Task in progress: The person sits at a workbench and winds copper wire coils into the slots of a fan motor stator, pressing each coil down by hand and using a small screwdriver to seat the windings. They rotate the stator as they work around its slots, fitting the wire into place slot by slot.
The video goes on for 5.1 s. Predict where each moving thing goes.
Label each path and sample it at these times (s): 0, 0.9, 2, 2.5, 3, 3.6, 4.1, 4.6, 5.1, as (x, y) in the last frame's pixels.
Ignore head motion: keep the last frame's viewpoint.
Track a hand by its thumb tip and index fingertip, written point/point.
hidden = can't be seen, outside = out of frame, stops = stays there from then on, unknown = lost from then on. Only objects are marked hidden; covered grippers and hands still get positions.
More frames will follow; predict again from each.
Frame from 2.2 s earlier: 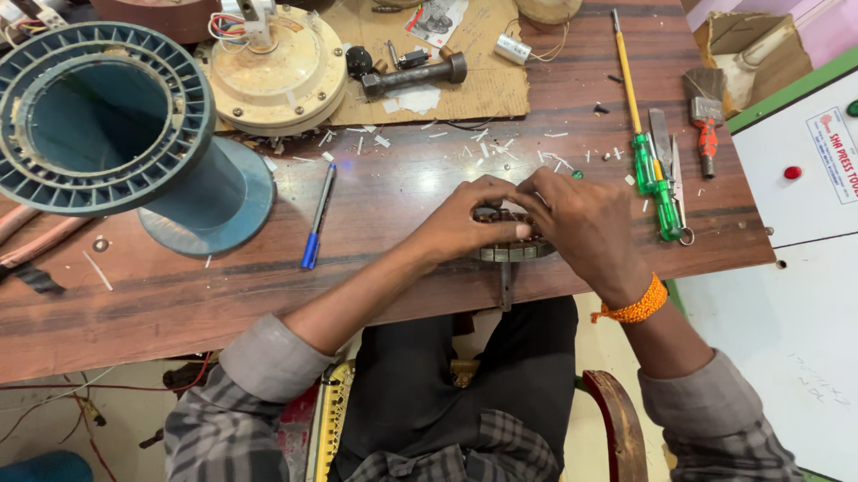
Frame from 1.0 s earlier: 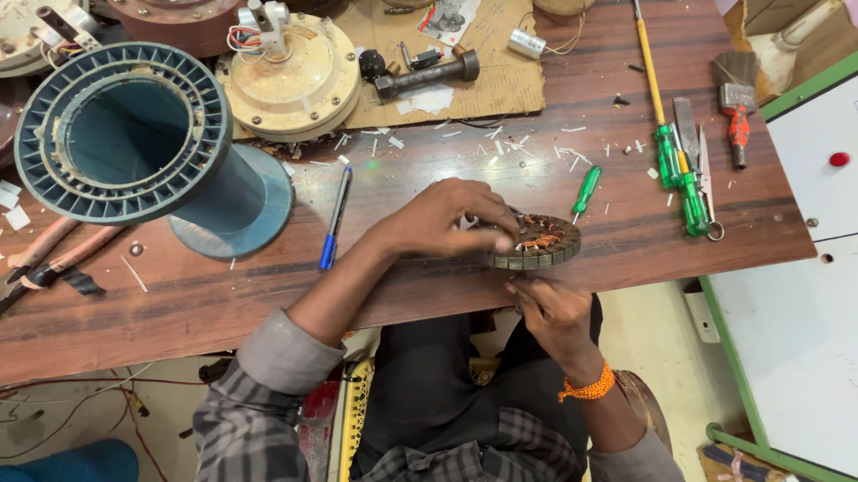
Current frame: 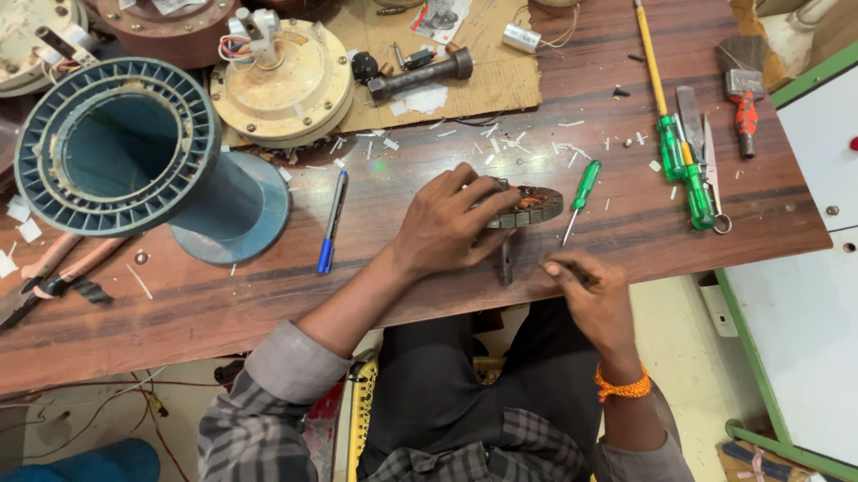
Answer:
left hand: (511, 234)/(517, 193) (513, 207)/(511, 173) (516, 231)/(518, 201) (504, 237)/(520, 200) (508, 235)/(512, 203) (510, 229)/(512, 205) (513, 184)/(511, 161) (536, 210)/(548, 192) (522, 228)/(521, 201)
right hand: (551, 265)/(550, 259) (536, 154)/(533, 150) (514, 264)/(520, 262) (568, 234)/(567, 230) (547, 207)/(551, 199) (554, 210)/(556, 202) (522, 173)/(544, 167) (525, 187)/(550, 182) (524, 258)/(534, 253)

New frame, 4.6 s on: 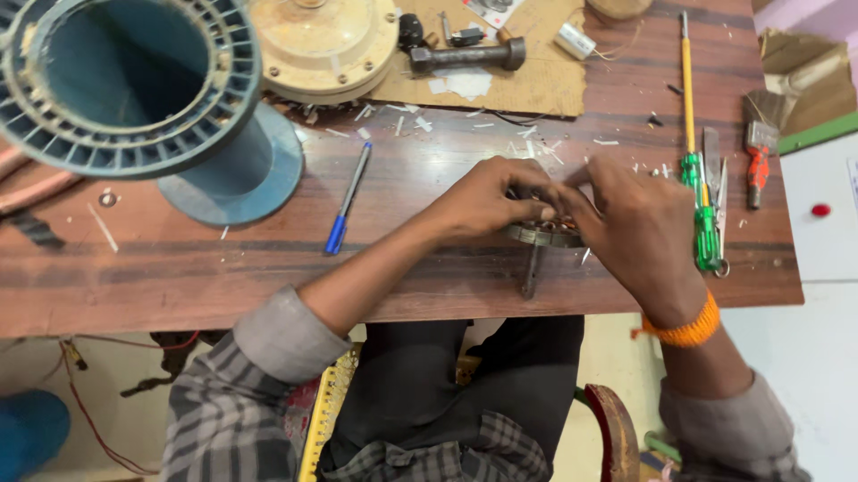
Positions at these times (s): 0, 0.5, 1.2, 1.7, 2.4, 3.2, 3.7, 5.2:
left hand: (551, 218)/(565, 202) (540, 235)/(540, 206) (523, 239)/(537, 204) (539, 236)/(528, 201) (537, 215)/(563, 178) (527, 245)/(574, 204) (527, 242)/(555, 206) (542, 222)/(556, 213)
right hand: (552, 193)/(579, 193) (532, 264)/(542, 260) (588, 228)/(589, 225) (555, 159)/(563, 153) (571, 229)/(590, 225) (587, 271)/(589, 263) (584, 212)/(590, 212) (559, 248)/(576, 238)

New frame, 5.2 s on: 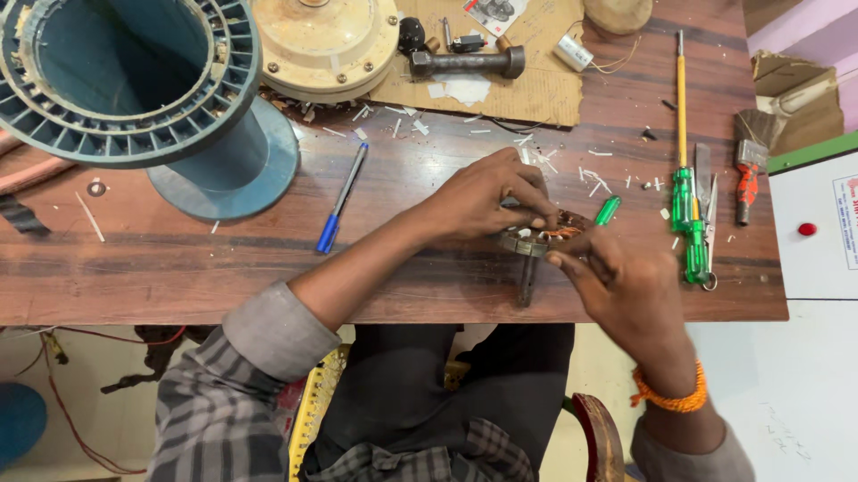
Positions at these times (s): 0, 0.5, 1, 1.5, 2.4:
fan motor stator with copper windings: (540, 234) (539, 230) (512, 228) (502, 234) (515, 261)
left hand: (537, 230)/(551, 222) (523, 265)/(533, 222) (485, 275)/(504, 221) (469, 295)/(486, 237) (489, 334)/(512, 288)
right hand: (553, 257)/(571, 247) (508, 295)/(515, 299) (595, 359)/(584, 365) (508, 363)/(501, 371) (509, 366)/(510, 366)

